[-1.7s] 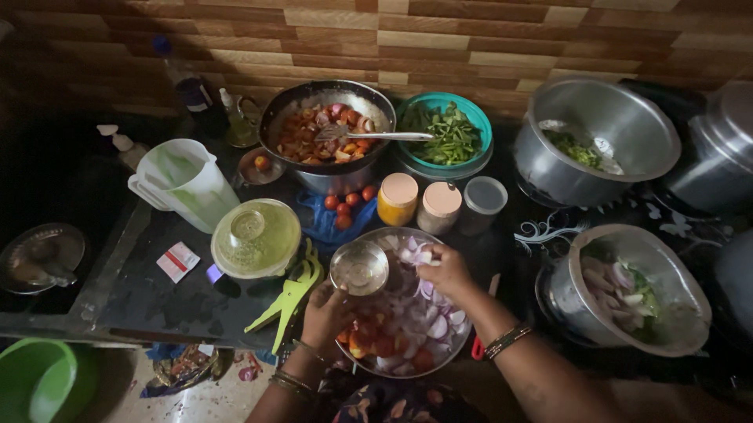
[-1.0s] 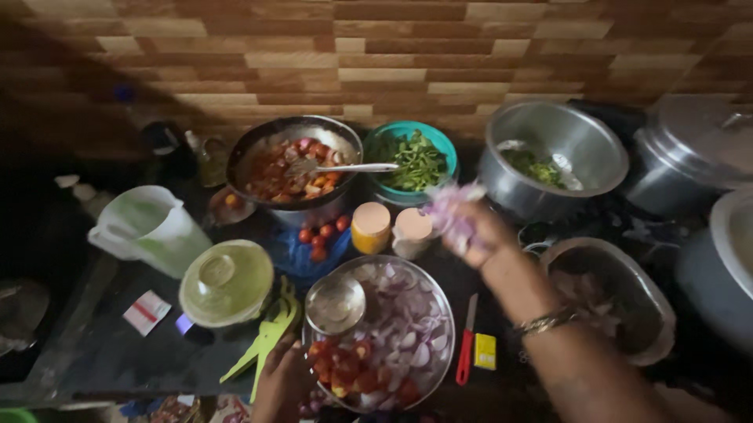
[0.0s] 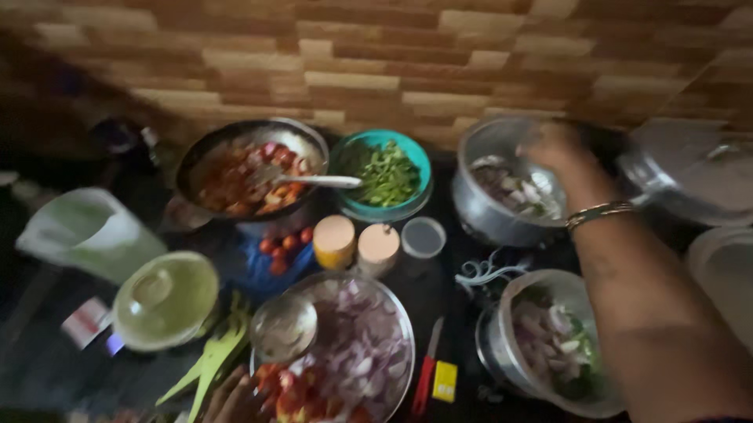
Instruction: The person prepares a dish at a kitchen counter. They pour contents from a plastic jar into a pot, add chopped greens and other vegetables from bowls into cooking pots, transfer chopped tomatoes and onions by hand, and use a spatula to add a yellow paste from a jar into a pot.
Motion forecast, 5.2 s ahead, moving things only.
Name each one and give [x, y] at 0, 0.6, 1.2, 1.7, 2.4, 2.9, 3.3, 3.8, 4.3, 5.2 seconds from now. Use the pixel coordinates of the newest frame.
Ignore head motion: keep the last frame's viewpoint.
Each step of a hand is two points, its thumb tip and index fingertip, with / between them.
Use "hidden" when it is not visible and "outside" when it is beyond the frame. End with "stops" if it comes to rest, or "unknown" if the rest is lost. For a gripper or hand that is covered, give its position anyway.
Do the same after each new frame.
handful of sliced red onion: hidden hidden [373, 348] [370, 335] [421, 245] [531, 186] hidden hidden hidden hidden
handful of sliced red onion: hidden hidden hidden hidden hidden hidden hidden hidden [381, 351] [538, 173]
left hand: [244, 370]/[247, 356] [222, 388]/[222, 373] [200, 394]/[203, 377] [198, 391]/[204, 373] [212, 369]/[217, 351] [232, 370]/[238, 341] [228, 361]/[235, 343] [212, 374]/[218, 354] [206, 373]/[214, 354] [244, 349]/[249, 334]
right hand: [518, 150]/[525, 144] [347, 304]/[328, 278] [363, 375]/[354, 323] [361, 341]/[359, 320] [412, 242]/[416, 230] [520, 152]/[521, 148] [435, 201]/[447, 164] [397, 349]/[385, 327] [387, 358]/[369, 346] [521, 172]/[523, 159]

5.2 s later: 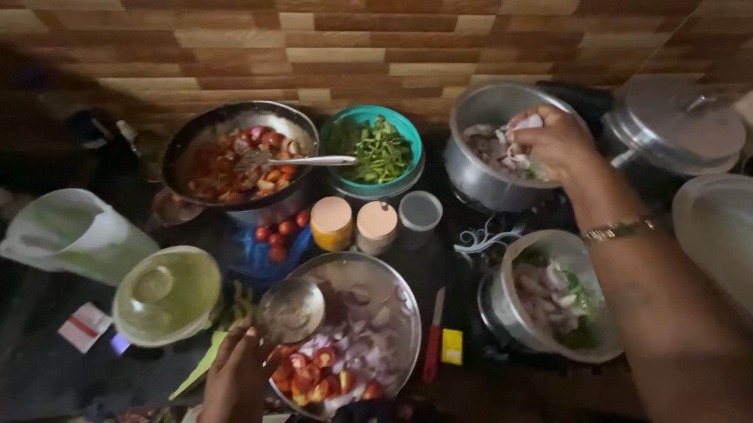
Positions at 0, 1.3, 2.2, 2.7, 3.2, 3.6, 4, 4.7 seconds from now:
plastic jar of yellow paste: [332, 228] [327, 233] [296, 239] [299, 287] [302, 318] [308, 319] [320, 311] [302, 324]
peach screw lid of the yellow jar: [331, 214] [325, 215] [310, 212] [299, 261] [315, 298] [324, 299] hidden hidden
left hand: [249, 336]/[252, 321] [290, 326]/[286, 309] [285, 304]/[232, 251] [246, 278]/[288, 251] [259, 299]/[294, 280] [260, 301]/[295, 284] [254, 301]/[318, 286] [235, 312]/[304, 296]
right hand: [508, 139]/[510, 125] [358, 233]/[339, 226] [326, 247]/[289, 190] [300, 297]/[300, 233] [322, 335]/[277, 277] [343, 324]/[299, 270] [345, 322]/[307, 269] [359, 266]/[361, 253]

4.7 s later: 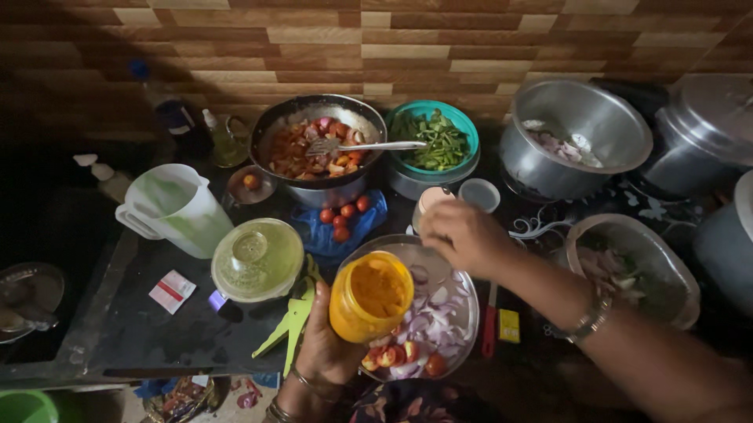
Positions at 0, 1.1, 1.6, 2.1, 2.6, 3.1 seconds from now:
plastic jar of yellow paste: [369, 298] [349, 297] [373, 293] [357, 311] [309, 352] [356, 342]
slotted steel spatula: [365, 147] [407, 146] [491, 252] [386, 136] [344, 159] [369, 152]
left hand: [314, 282]/[374, 272] [295, 296]/[344, 278] [322, 273]/[374, 257] [302, 303]/[351, 281] [247, 354]/[298, 321] [302, 316]/[359, 307]
right hand: [424, 246]/[426, 234] [479, 173]/[469, 159] [579, 249]/[560, 225] [452, 158]/[448, 144] [378, 165]/[373, 152] [464, 307]/[460, 310]

